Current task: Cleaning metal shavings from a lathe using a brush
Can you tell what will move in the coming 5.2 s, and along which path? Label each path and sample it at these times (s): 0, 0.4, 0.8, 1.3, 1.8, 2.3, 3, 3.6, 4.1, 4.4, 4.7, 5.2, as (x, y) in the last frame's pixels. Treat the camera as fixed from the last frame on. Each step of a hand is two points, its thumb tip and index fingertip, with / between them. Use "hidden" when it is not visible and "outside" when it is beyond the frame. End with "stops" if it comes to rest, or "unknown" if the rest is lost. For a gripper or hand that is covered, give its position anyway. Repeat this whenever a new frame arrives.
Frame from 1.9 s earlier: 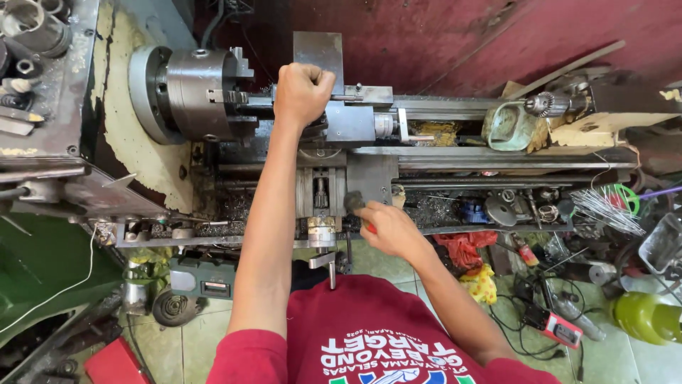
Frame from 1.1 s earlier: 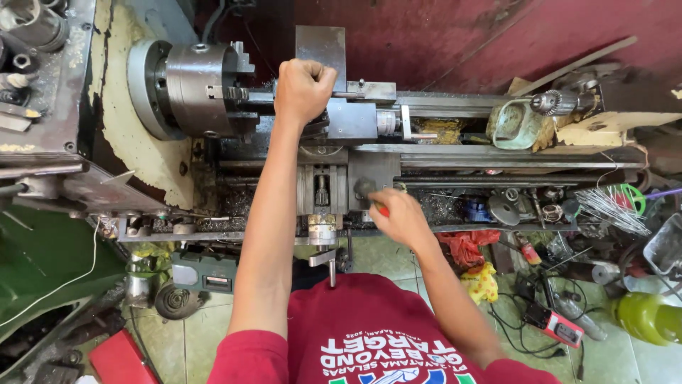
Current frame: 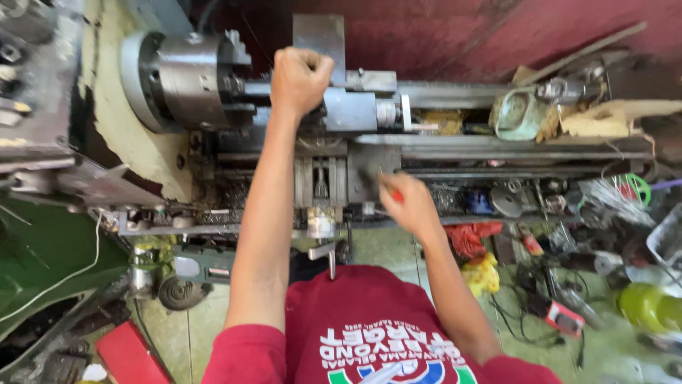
small paintbrush with red-tipped handle: (385, 183) (382, 205) (379, 163) (384, 202) (379, 194) (381, 187) (382, 212) (387, 217) (391, 180) (398, 183) (397, 176) (403, 162)
right hand: (384, 191)/(378, 177) (383, 215)/(377, 201) (379, 171)/(377, 158) (385, 209)/(378, 196) (380, 203)/(377, 190) (379, 194)/(377, 180) (385, 218)/(377, 213) (388, 225)/(385, 216) (389, 189)/(387, 179) (398, 188)/(393, 177) (398, 183)/(390, 172) (402, 169)/(401, 154)

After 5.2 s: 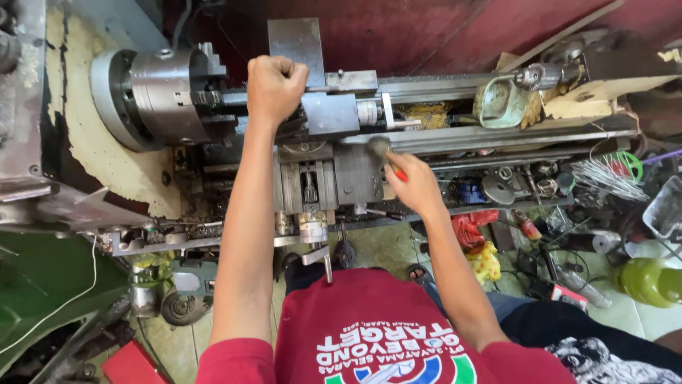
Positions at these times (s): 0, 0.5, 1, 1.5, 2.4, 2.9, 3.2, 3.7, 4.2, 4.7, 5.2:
small paintbrush with red-tipped handle: (389, 160) (386, 196) (387, 184) (390, 155) (387, 178) (387, 163) (391, 199) (393, 197) (394, 194) (397, 188) (397, 185)
right hand: (388, 168)/(386, 153) (388, 203)/(382, 194) (386, 194)/(383, 182) (385, 167)/(384, 155) (383, 191)/(381, 180) (387, 173)/(385, 158) (393, 205)/(388, 197) (395, 203)/(391, 194) (397, 200)/(391, 194) (402, 195)/(394, 188) (400, 192)/(394, 183)

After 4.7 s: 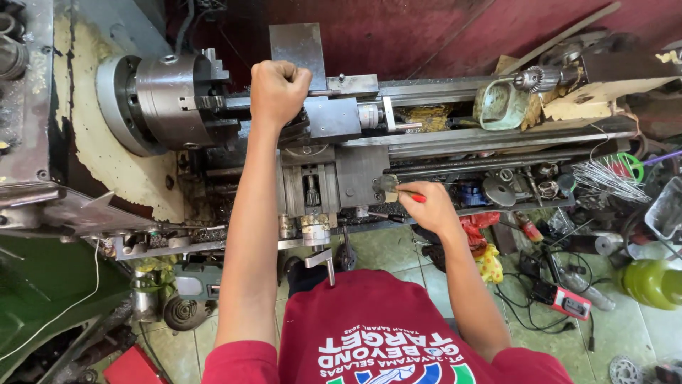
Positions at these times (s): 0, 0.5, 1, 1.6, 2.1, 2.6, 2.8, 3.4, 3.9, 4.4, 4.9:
small paintbrush with red-tipped handle: (399, 190) (399, 187) (397, 188) (404, 182) (401, 189) (404, 192) (397, 202) (405, 205) (386, 220) (368, 219) (376, 217)
right hand: (403, 196)/(396, 190) (402, 193)/(395, 185) (400, 196)/(394, 187) (406, 185)/(400, 174) (402, 196)/(396, 184) (403, 197)/(397, 187) (398, 210)/(392, 200) (406, 212)/(402, 203) (385, 229)/(380, 219) (373, 230)/(361, 217) (380, 227)/(367, 214)

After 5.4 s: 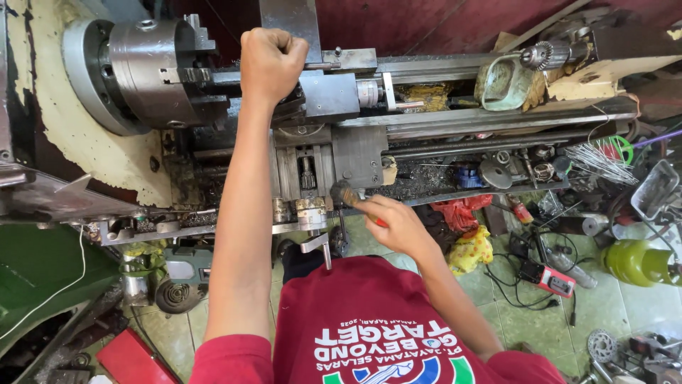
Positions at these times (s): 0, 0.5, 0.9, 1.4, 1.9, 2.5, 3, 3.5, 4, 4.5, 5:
small paintbrush with red-tipped handle: (358, 204) (357, 199) (353, 190) (354, 193) (355, 192) (357, 192) (357, 186) (356, 178) (357, 167) (356, 160) (361, 158)
right hand: (369, 219)/(356, 206) (362, 209)/(351, 195) (358, 199)/(348, 187) (359, 203)/(347, 194) (360, 200)/(346, 193) (365, 201)/(349, 193) (366, 197)/(351, 186) (363, 188)/(349, 178) (360, 177)/(352, 167) (360, 171)/(353, 159) (365, 167)/(358, 157)

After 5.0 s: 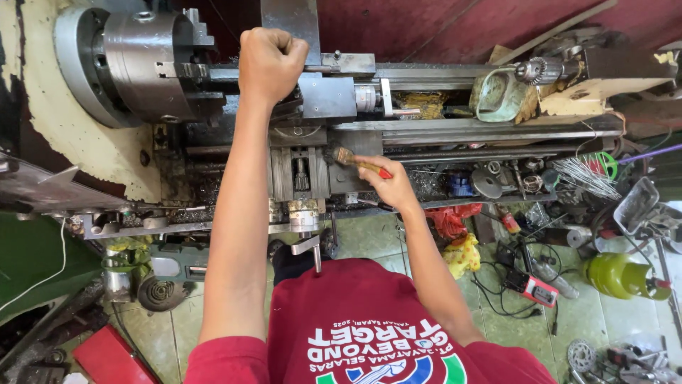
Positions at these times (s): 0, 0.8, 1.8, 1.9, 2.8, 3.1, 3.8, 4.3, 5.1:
small paintbrush with red-tipped handle: (357, 161) (352, 155) (352, 155) (354, 157) (353, 179) (351, 167) (351, 184) stops
right hand: (361, 171)/(354, 160) (359, 159)/(348, 155) (356, 160)/(348, 152) (359, 163)/(350, 155) (359, 181)/(350, 177) (354, 175)/(348, 167) (356, 188)/(347, 182) (355, 187)/(348, 176) (352, 187)/(347, 182)

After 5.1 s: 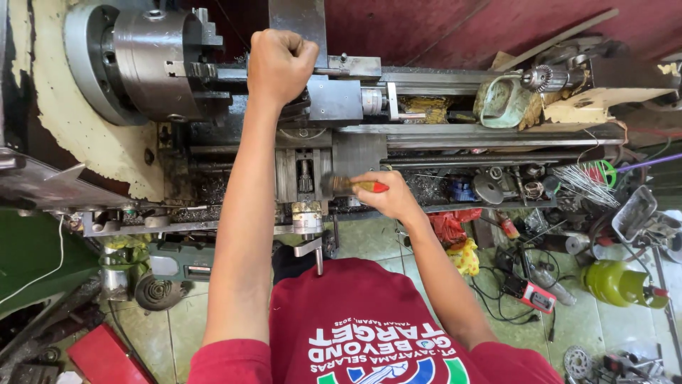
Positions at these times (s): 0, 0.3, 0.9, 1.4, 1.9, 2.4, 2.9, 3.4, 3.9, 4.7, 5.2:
small paintbrush with red-tipped handle: (355, 186) (352, 168) (353, 171) (354, 168) (342, 164) (343, 179) (346, 179) (349, 174) (346, 159) (346, 189) (350, 190)
right hand: (356, 190)/(351, 185) (352, 177)/(349, 168) (357, 179)/(351, 175) (356, 176)/(350, 167) (343, 172)/(339, 164) (349, 183)/(343, 180) (350, 183)/(344, 180) (355, 178)/(348, 173) (352, 164)/(345, 159) (353, 190)/(347, 186) (355, 192)/(349, 186)

